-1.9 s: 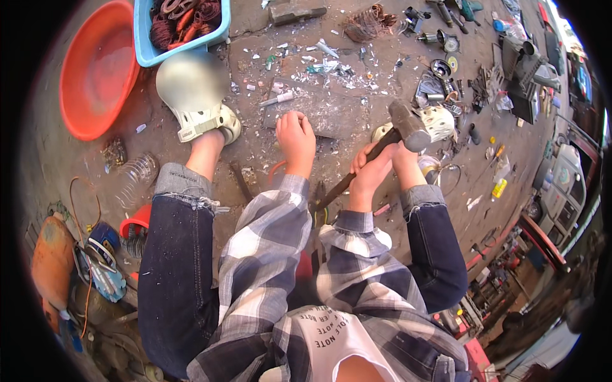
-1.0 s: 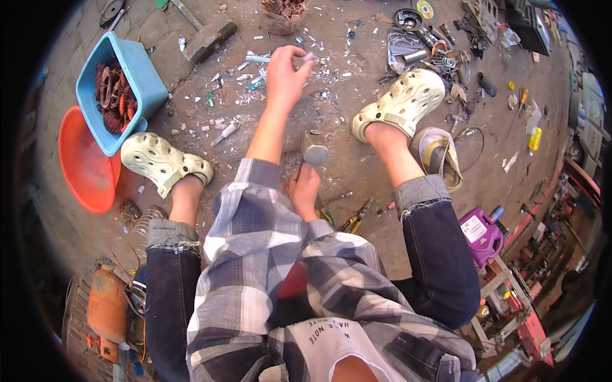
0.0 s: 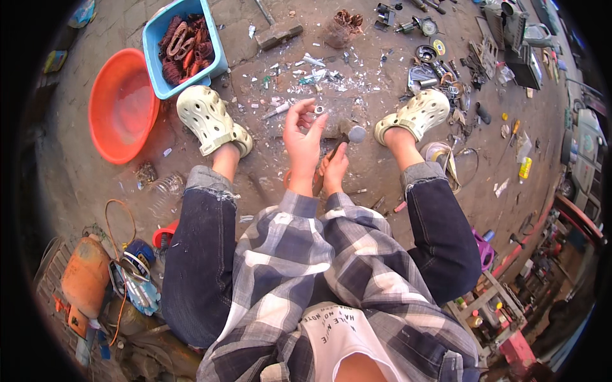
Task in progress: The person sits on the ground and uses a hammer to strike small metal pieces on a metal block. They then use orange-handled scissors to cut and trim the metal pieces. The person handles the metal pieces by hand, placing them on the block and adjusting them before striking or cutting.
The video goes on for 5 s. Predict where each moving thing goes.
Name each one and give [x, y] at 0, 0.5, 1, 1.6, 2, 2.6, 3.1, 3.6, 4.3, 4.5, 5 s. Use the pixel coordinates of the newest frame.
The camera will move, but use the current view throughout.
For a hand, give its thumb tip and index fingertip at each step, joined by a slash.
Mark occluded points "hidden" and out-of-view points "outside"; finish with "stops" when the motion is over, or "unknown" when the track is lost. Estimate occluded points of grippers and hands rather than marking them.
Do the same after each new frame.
sledge hammer with dark handle: [341, 140] [338, 145] [324, 153] [349, 124] [355, 141] [368, 131] [377, 133] [362, 135] [342, 139] [352, 129] [355, 133]
small metal cylinder: [318, 110] [308, 125] [285, 120] [320, 112] [304, 125] [322, 111] [337, 100] [315, 115] [311, 109] [310, 108] [325, 112]
left hand: [322, 117]/[313, 106] [312, 127]/[309, 121] [290, 121]/[285, 117] [324, 116]/[319, 109] [312, 120]/[308, 117] [310, 121]/[307, 119] [341, 108]/[338, 98] [321, 122]/[313, 112] [298, 129]/[295, 125] [314, 115]/[304, 110] [328, 117]/[322, 109]
right hand: [346, 143]/[330, 158] [343, 148]/[326, 160] [323, 157]/[315, 172] [357, 125]/[341, 143] [359, 140]/[341, 156] [383, 129]/[360, 143] [390, 133]/[366, 147] [373, 135]/[352, 153] [351, 137]/[333, 158] [362, 129]/[342, 149] [365, 133]/[346, 153]

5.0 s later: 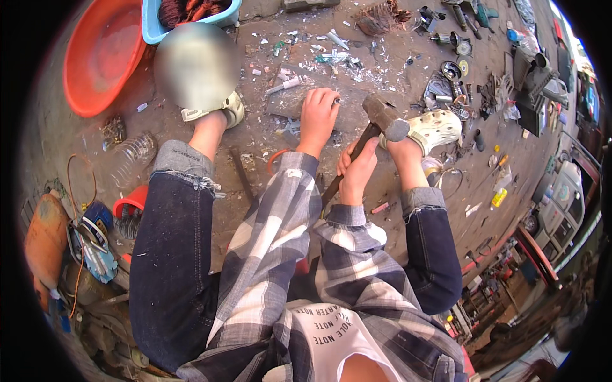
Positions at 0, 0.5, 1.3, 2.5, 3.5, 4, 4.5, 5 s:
sledge hammer with dark handle: [368, 135] [343, 125] [372, 130] [345, 139] [375, 148] [342, 128] [356, 141] [367, 137]
small metal cylinder: [338, 100] [307, 108] hidden [308, 112] [331, 98] [304, 100] [310, 102] [334, 93]
left hand: [339, 106]/[336, 96] [314, 107]/[310, 107] [354, 73]/[350, 65] [310, 109]/[308, 109] [334, 104]/[330, 97] [306, 103]/[305, 99] [315, 105]/[316, 97] [337, 102]/[339, 89]
right hand: [380, 139]/[352, 153] [349, 130]/[331, 150] [342, 135]/[325, 151] [342, 133]/[325, 151] [379, 148]/[351, 161] [344, 131]/[328, 149] [372, 146]/[346, 156] [381, 143]/[354, 155]

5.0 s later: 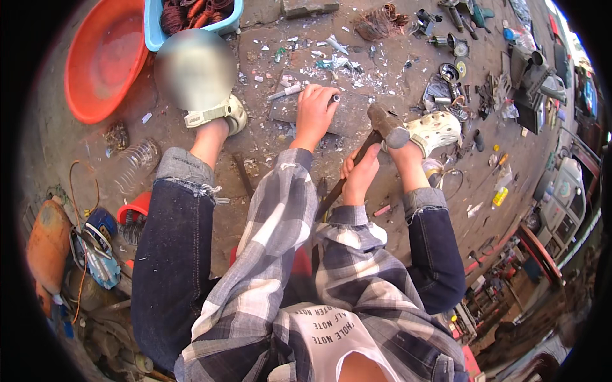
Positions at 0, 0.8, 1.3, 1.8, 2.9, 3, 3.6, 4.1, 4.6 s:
sledge hammer with dark handle: [371, 141] [372, 139] [375, 144] [360, 159] [338, 164] stops
orange-handled scissors: [282, 161] [282, 161] [282, 161] [282, 161] [302, 162] [301, 164] [305, 167] [362, 381] outside
small metal cylinder: [336, 98] [313, 106] [326, 105] [339, 104] [319, 118] [314, 120] [280, 112] [266, 245] [270, 295]
left hand: [339, 107]/[340, 94] [317, 110]/[314, 102] [355, 100]/[349, 93] [337, 112]/[335, 104] [326, 125]/[323, 110] [317, 126]/[313, 111] [287, 118]/[281, 103] [253, 250]/[272, 232] [254, 301]/[277, 281]
right hand: [382, 147]/[356, 159] [383, 141]/[354, 154] [383, 150]/[357, 161] [364, 157]/[345, 170] [286, 163]/[303, 158] [279, 165]/[298, 159] [286, 166]/[292, 166] [365, 298]/[316, 298] [349, 347]/[306, 357]

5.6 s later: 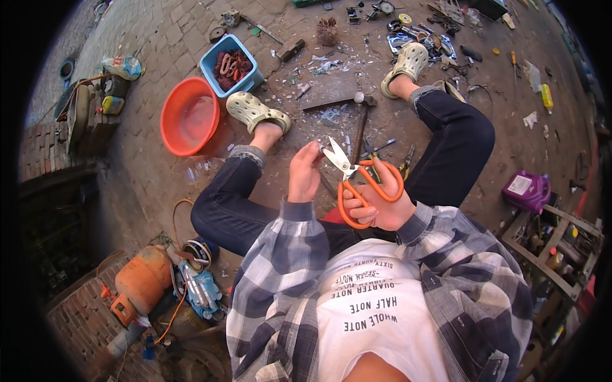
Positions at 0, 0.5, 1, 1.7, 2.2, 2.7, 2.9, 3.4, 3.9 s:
right hand: [375, 158]/[348, 197] [373, 161]/[347, 200] [372, 162]/[347, 201] [373, 161]/[347, 200] [369, 160]/[345, 202] [361, 166]/[343, 202] [362, 166]/[345, 203] [343, 185]/[351, 198] [351, 173]/[346, 203]

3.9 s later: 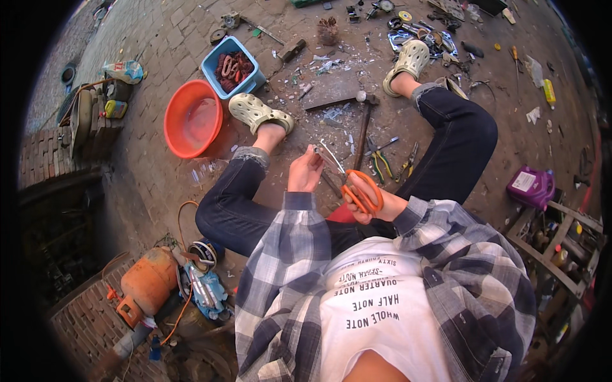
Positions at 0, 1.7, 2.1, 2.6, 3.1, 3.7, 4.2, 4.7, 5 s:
small metal cylinder: [317, 149] [327, 147] [330, 147] [334, 150] [331, 149] [339, 152] [339, 154] [336, 155] [331, 155]
left hand: [309, 147]/[316, 148] [321, 146]/[327, 145] [323, 143]/[327, 145] [329, 146]/[332, 147] [325, 147]/[331, 146] [332, 151]/[339, 149] [333, 152]/[340, 151] [331, 152]/[338, 152] [326, 152]/[333, 154]
right hand: [354, 172]/[349, 202] [371, 155]/[351, 188] [363, 160]/[353, 194] [362, 161]/[354, 194] [358, 172]/[361, 199] [373, 153]/[352, 183] [370, 157]/[346, 186] [363, 159]/[345, 192] [358, 164]/[345, 197]

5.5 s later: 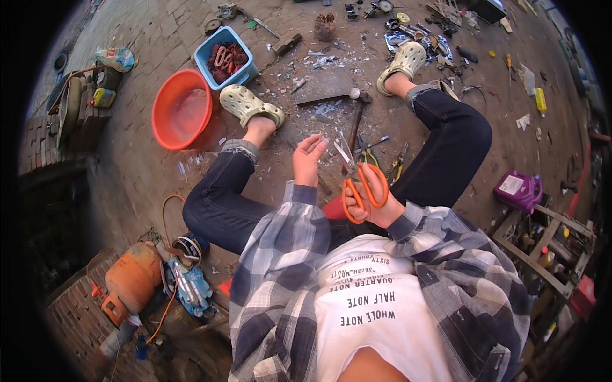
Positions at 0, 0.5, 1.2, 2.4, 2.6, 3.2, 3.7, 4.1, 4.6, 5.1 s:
sledge hammer with dark handle: [358, 118] [358, 118] [358, 118] [358, 118] [358, 118] [361, 125] [369, 129] [368, 132] [365, 120] [365, 120]
orange-handled scissors: [353, 170] [352, 174] [345, 173] [333, 129] [331, 122] stops
small metal cylinder: [323, 139] [319, 139] [312, 135] [324, 135] [326, 134] [324, 89] stops
tiny metal piece: hidden hidden hidden hidden hidden hidden hidden hidden [343, 104] [348, 131]
left hand: [323, 142]/[323, 137] [321, 145]/[316, 136] [303, 133]/[312, 133] [323, 139]/[321, 139] [324, 140]/[322, 139] [328, 98]/[324, 91] [350, 125]/[350, 122] [346, 128]/[346, 126] [340, 111]/[338, 106] [338, 128]/[339, 123]
right hand: [368, 163]/[347, 195] [367, 169]/[348, 203] [360, 168]/[342, 201] [333, 160]/[344, 155] [346, 146]/[356, 145] [354, 134]/[360, 140] [364, 134]/[368, 142] [362, 136]/[367, 143] [348, 101]/[346, 109] [353, 134]/[347, 136]

